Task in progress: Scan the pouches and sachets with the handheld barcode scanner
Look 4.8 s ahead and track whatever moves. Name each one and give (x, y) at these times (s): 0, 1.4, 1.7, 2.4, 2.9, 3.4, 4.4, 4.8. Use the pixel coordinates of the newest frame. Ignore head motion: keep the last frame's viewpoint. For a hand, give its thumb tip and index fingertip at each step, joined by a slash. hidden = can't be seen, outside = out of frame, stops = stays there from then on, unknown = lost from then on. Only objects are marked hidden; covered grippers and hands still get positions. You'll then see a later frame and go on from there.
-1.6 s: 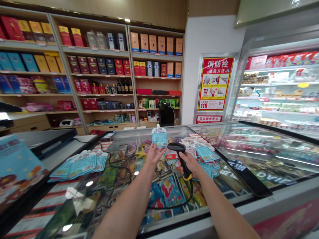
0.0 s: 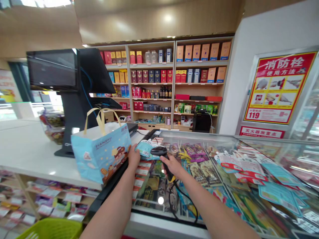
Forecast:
black and yellow barcode scanner: (164, 159) (246, 161) (246, 161) (241, 167) (242, 167) (239, 166) (169, 155) (183, 155)
red and white spout pouch: (228, 163) (226, 156) (223, 155) (209, 145) (209, 145) (209, 146) (150, 147) (145, 147)
left hand: (139, 150)/(140, 144) (222, 159)/(216, 155) (214, 152)/(213, 153) (202, 146)/(202, 145) (203, 147)/(203, 145) (203, 147)/(203, 147) (142, 146)/(142, 141) (164, 152)/(159, 145)
right hand: (160, 156)/(162, 160) (243, 155)/(242, 162) (243, 156)/(242, 162) (236, 161)/(237, 167) (236, 163)/(239, 169) (235, 162)/(236, 168) (164, 152)/(166, 155) (180, 150)/(182, 156)

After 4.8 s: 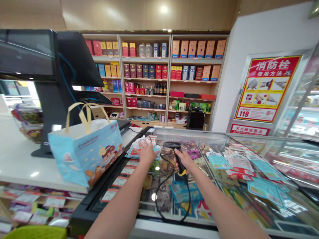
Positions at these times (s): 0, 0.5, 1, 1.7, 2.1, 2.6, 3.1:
black and yellow barcode scanner: (177, 153) (215, 157) (240, 159) stops
blue and white spout pouch: (218, 160) (218, 160) (218, 160) (224, 155) (221, 153) (215, 150) (211, 147)
left hand: (157, 151)/(152, 143) (164, 150)/(160, 143) (218, 159)/(209, 155) (215, 164)/(213, 156) (211, 157)/(210, 157) (206, 149)/(205, 150) (204, 145)/(202, 146)
right hand: (173, 149)/(175, 155) (211, 152)/(213, 159) (237, 153)/(236, 160) (239, 152)/(236, 159) (240, 153)/(237, 159) (239, 152)/(235, 159) (238, 153)/(234, 159)

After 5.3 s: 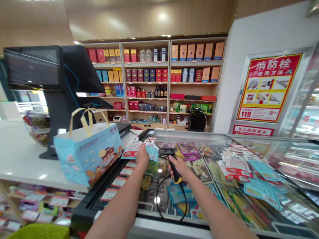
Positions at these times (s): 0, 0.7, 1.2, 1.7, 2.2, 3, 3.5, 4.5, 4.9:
black and yellow barcode scanner: (171, 159) (199, 158) (242, 164) (242, 163) (236, 168) (233, 170) (210, 162) (184, 160) (195, 159)
blue and white spout pouch: (152, 151) (167, 155) stops
red and white spout pouch: (238, 167) (238, 167) (231, 158) (227, 154) (209, 144) (208, 145) (186, 142) (144, 151) (139, 149)
left hand: (146, 152)/(147, 144) (182, 154)/(184, 152) (230, 163)/(226, 159) (217, 152)/(216, 152) (200, 147)/(199, 144) (200, 147)/(200, 143) (178, 144)/(178, 140) (165, 153)/(166, 150) (156, 148)/(153, 145)
right hand: (167, 156)/(169, 161) (196, 154)/(196, 160) (241, 158)/(239, 165) (240, 158)/(238, 165) (232, 163)/(233, 169) (229, 165)/(231, 170) (206, 157)/(208, 165) (181, 154)/(182, 162) (192, 155)/(191, 161)

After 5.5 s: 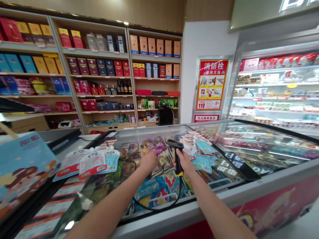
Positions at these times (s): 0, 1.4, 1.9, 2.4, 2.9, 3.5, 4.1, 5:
black and yellow barcode scanner: (177, 153) (193, 151) (188, 154) (186, 157) (186, 157) (150, 157) (111, 171) (167, 148)
red and white spout pouch: hidden (177, 153) (163, 142) (163, 140) (163, 141) (122, 150) (82, 172) (65, 180)
left hand: (160, 155)/(157, 152) (174, 150)/(173, 148) (166, 146)/(161, 140) (164, 146)/(158, 135) (164, 146)/(158, 136) (123, 154)/(116, 145) (78, 175)/(78, 160) (117, 169)/(122, 165)
right hand: (175, 148)/(175, 154) (192, 147)/(191, 152) (187, 150)/(186, 156) (183, 153)/(184, 159) (183, 153)/(184, 160) (147, 152)/(148, 163) (103, 168)/(111, 172) (163, 144)/(165, 150)

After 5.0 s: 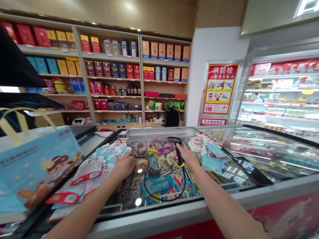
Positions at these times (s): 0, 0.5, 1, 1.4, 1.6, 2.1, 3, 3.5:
black and yellow barcode scanner: (178, 147) (202, 148) (207, 149) (196, 152) (196, 155) (195, 156) (176, 154) (135, 158)
blue and white spout pouch: (212, 165) (202, 160) (193, 156) (175, 139) (173, 138) (173, 138) (149, 144) (107, 151)
right hand: (175, 143)/(177, 149) (202, 144)/(199, 149) (206, 145)/(204, 148) (194, 146)/(193, 152) (194, 151)/(193, 156) (193, 152)/(194, 158) (173, 150)/(174, 159) (131, 154)/(134, 159)

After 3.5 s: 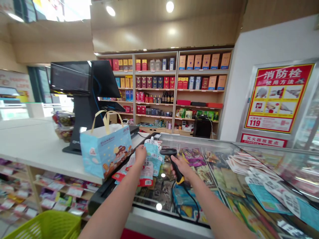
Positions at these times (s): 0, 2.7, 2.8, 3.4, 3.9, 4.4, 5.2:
black and yellow barcode scanner: (173, 159) (270, 183) (269, 182) (249, 165) (242, 171) (236, 175) (230, 174)
blue and white spout pouch: (152, 148) (143, 150) stops
blue and white spout pouch: hidden hidden (226, 166) (219, 163) (212, 154) (209, 148) (204, 150)
right hand: (170, 155)/(171, 161) (271, 177)/(262, 181) (270, 175)/(261, 181) (250, 161)/(245, 168) (242, 164)/(237, 170) (234, 169)/(234, 177) (226, 168)/(226, 174)

